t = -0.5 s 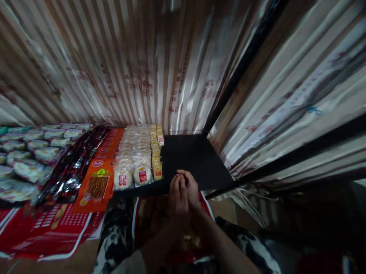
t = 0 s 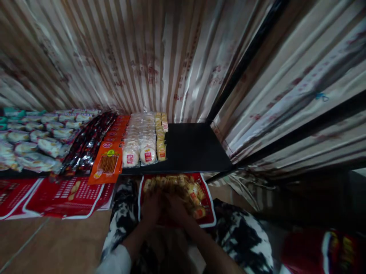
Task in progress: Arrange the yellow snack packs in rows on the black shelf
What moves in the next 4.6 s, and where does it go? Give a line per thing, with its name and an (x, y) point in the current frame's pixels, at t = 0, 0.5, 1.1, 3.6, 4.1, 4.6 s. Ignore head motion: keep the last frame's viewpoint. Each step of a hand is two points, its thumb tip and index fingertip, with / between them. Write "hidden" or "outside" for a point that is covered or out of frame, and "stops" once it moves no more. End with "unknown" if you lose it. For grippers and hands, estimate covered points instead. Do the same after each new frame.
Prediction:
yellow snack pack: hidden hidden (183, 174) (166, 128) stops
left hand: (156, 197)/(158, 190) (157, 197)/(160, 191) (179, 174)/(185, 171) (181, 179)/(182, 172) (151, 192)/(151, 189) (150, 194)/(152, 187)
right hand: (167, 202)/(161, 196) (169, 195)/(164, 188) (183, 176)/(178, 168) (183, 165)/(179, 162) (162, 191)/(157, 187) (169, 190)/(164, 185)

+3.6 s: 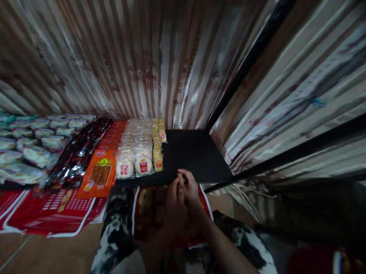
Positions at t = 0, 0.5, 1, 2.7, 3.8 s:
yellow snack pack: hidden hidden hidden (185, 180) (165, 139)
left hand: (178, 193)/(179, 184) (146, 205)/(147, 201) (145, 207)/(148, 199) (178, 179)/(177, 172) unknown
right hand: (180, 177)/(177, 173) (158, 205)/(153, 199) (165, 203)/(161, 198) (191, 181)/(188, 171) (167, 142)/(168, 141)

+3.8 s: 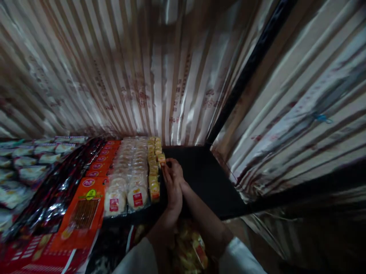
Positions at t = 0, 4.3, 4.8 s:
right hand: (164, 164)/(165, 163) (165, 170)/(165, 163) (165, 171)/(163, 166)

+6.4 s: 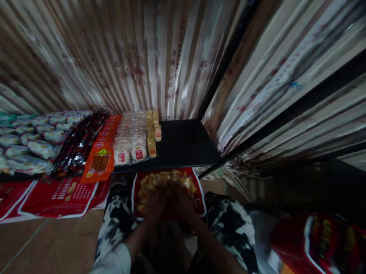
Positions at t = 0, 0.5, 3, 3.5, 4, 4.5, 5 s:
yellow snack pack: hidden (170, 181) (158, 140) (158, 140) (158, 140) (158, 140) hidden
yellow snack pack: hidden hidden hidden hidden (170, 181) (172, 158) (161, 141)
left hand: (163, 195)/(165, 191) (169, 183)/(167, 175) (157, 190)/(159, 186) unknown
right hand: (170, 196)/(170, 188) (174, 185)/(174, 178) (164, 180)/(161, 179) unknown

